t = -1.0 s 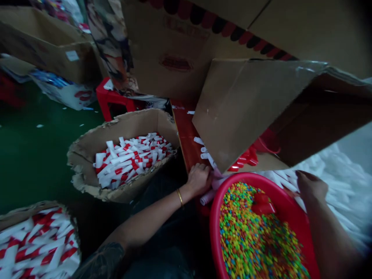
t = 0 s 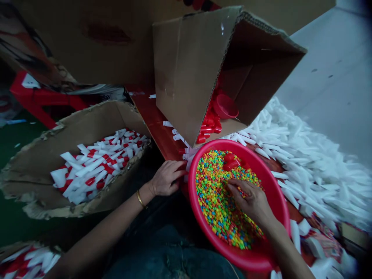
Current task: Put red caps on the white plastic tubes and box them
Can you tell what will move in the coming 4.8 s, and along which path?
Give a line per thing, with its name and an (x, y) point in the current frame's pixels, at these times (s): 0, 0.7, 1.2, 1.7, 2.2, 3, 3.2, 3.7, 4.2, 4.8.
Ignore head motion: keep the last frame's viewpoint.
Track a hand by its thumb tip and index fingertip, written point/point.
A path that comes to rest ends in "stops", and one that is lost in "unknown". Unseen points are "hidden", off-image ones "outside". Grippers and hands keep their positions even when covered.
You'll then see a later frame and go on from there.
white plastic tube: hidden hidden (169, 158) (231, 168) (220, 169) (218, 177) (225, 176) (226, 186) (220, 184) (223, 186)
left hand: (182, 184)/(188, 174) (187, 174)/(189, 168) (167, 162)/(168, 157) (229, 167)/(229, 162) (224, 175)/(222, 161) (227, 183)/(223, 177) (236, 184)/(230, 178) (236, 194)/(233, 185) (223, 186)/(225, 185) (218, 184)/(224, 185)
right hand: (231, 187)/(227, 183) (231, 186)/(226, 184) (235, 184)/(230, 182) (241, 192)/(239, 182) (221, 200)/(210, 190) (233, 190)/(229, 187) (236, 192)/(234, 186) (244, 194)/(242, 183) (239, 182)/(238, 193) (242, 180)/(245, 200)

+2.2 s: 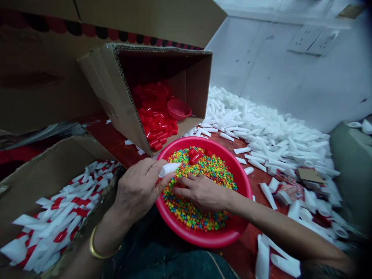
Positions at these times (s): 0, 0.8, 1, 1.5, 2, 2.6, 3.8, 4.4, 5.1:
white plastic tube: (169, 169) (179, 175) (184, 173) (190, 180) (186, 181) (188, 182) hidden hidden hidden
red plastic cap: hidden hidden (204, 176) (204, 176) (196, 179) (195, 179) hidden hidden hidden
red plastic cap: hidden hidden hidden hidden hidden hidden hidden (185, 167) (195, 173)
left hand: (169, 174)/(165, 162) (185, 178)/(182, 174) (191, 176)/(187, 173) (196, 184)/(195, 177) (186, 182)/(189, 180) (181, 182)/(186, 181) (143, 163)/(147, 158) (169, 167)/(173, 153) (146, 169)/(143, 168)
right hand: (186, 195)/(175, 190) (201, 181)/(198, 179) (201, 182)/(199, 177) (203, 182)/(201, 172) (194, 173)/(200, 183) (193, 171)/(202, 187) (204, 181)/(202, 174) (204, 181)/(200, 174) (206, 178)/(206, 172)

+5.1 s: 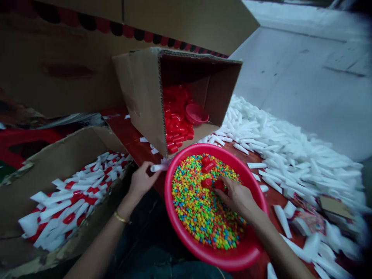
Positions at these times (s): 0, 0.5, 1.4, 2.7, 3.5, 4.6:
white plastic tube: (159, 168) (176, 175) (205, 193) (99, 175) hidden hidden
red plastic cap: (219, 185) (215, 193) (218, 193) hidden hidden hidden
red plastic cap: (206, 184) (206, 184) (206, 184) hidden (214, 185) (221, 186)
white plastic tube: hidden hidden hidden hidden (148, 163) (204, 184)
left hand: (159, 169)/(155, 167) (184, 180)/(182, 167) (209, 200)/(214, 188) (106, 172)/(108, 166) (146, 169)/(142, 166) (210, 190)/(211, 182)
right hand: (219, 189)/(218, 182) (214, 200)/(207, 192) (215, 192)/(214, 198) (219, 190)/(205, 181) (216, 187)/(212, 181) (222, 194)/(222, 182)

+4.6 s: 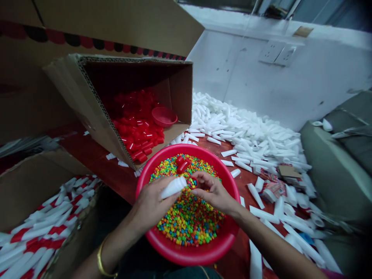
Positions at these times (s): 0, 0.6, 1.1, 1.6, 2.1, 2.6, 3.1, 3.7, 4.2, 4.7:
red plastic cap: (192, 183) (191, 193) (187, 195) hidden hidden hidden hidden hidden hidden hidden
white plastic tube: (173, 187) (180, 196) (176, 197) hidden hidden hidden hidden hidden hidden hidden
white plastic tube: (123, 164) (123, 164) (123, 164) (123, 164) (123, 164) hidden hidden (162, 185) (176, 189) (174, 190)
red plastic cap: hidden hidden hidden hidden hidden hidden (190, 170) (187, 179) (192, 182) (187, 184)
left hand: (179, 192)/(180, 183) (175, 197)/(184, 188) (172, 195)/(181, 186) unknown
right hand: (192, 192)/(191, 180) (189, 184)/(195, 200) (187, 191)/(198, 199) (206, 175)/(206, 174) (195, 178)/(196, 177) (179, 164)/(188, 171) (191, 176)/(190, 168) (187, 187)/(187, 178) (193, 188)/(188, 178) (191, 185)/(186, 181)

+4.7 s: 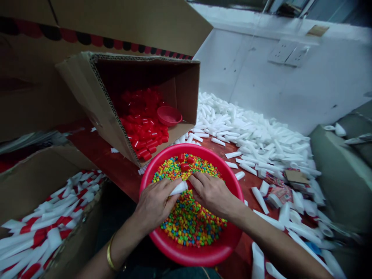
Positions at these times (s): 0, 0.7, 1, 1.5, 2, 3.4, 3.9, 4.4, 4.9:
white plastic tube: (178, 189) (171, 184) (171, 183) (175, 187) (172, 189) hidden hidden hidden hidden
left hand: (178, 194)/(183, 181) (174, 188)/(176, 174) (174, 187)/(176, 173) (176, 193)/(180, 180) (179, 195)/(181, 184) unknown
right hand: (194, 186)/(190, 181) (200, 185)/(196, 180) (192, 192)/(189, 187) (191, 190)/(186, 180) (187, 184)/(186, 190) (201, 137)/(204, 132) unknown

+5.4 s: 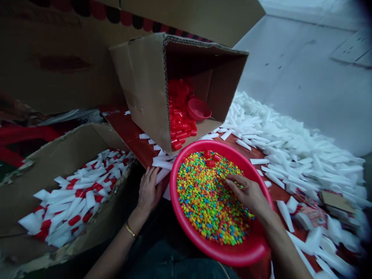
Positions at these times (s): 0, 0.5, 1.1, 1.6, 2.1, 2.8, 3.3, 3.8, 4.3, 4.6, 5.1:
white plastic tube: (162, 175) (158, 173) (162, 163) (170, 176) (202, 168) (203, 169) (205, 172) (208, 177) (208, 179) (209, 177) (212, 182)
white plastic tube: (163, 164) (163, 164) (172, 166) (181, 167) (219, 193) stops
red plastic cap: hidden hidden hidden hidden hidden (227, 168) (223, 172) (225, 175) (221, 177) (220, 177) (220, 182)
left hand: (160, 181)/(159, 167) (163, 177)/(154, 163) (161, 174)/(167, 165) (178, 178)/(178, 168) (209, 173)/(202, 172) (209, 171)/(205, 166) (210, 175)/(210, 167) (211, 181)/(212, 171) (212, 182)/(212, 172) (210, 182)/(212, 173) (210, 186)/(213, 179)
right hand: (229, 181)/(225, 180) (228, 185)/(223, 183) (228, 186)/(222, 186) (218, 170)/(218, 164) (220, 180)/(213, 169) (228, 173)/(222, 170) (223, 177)/(219, 169) (223, 181)/(217, 171) (221, 166)/(222, 184) (219, 172)/(219, 184) (217, 170)/(219, 184)

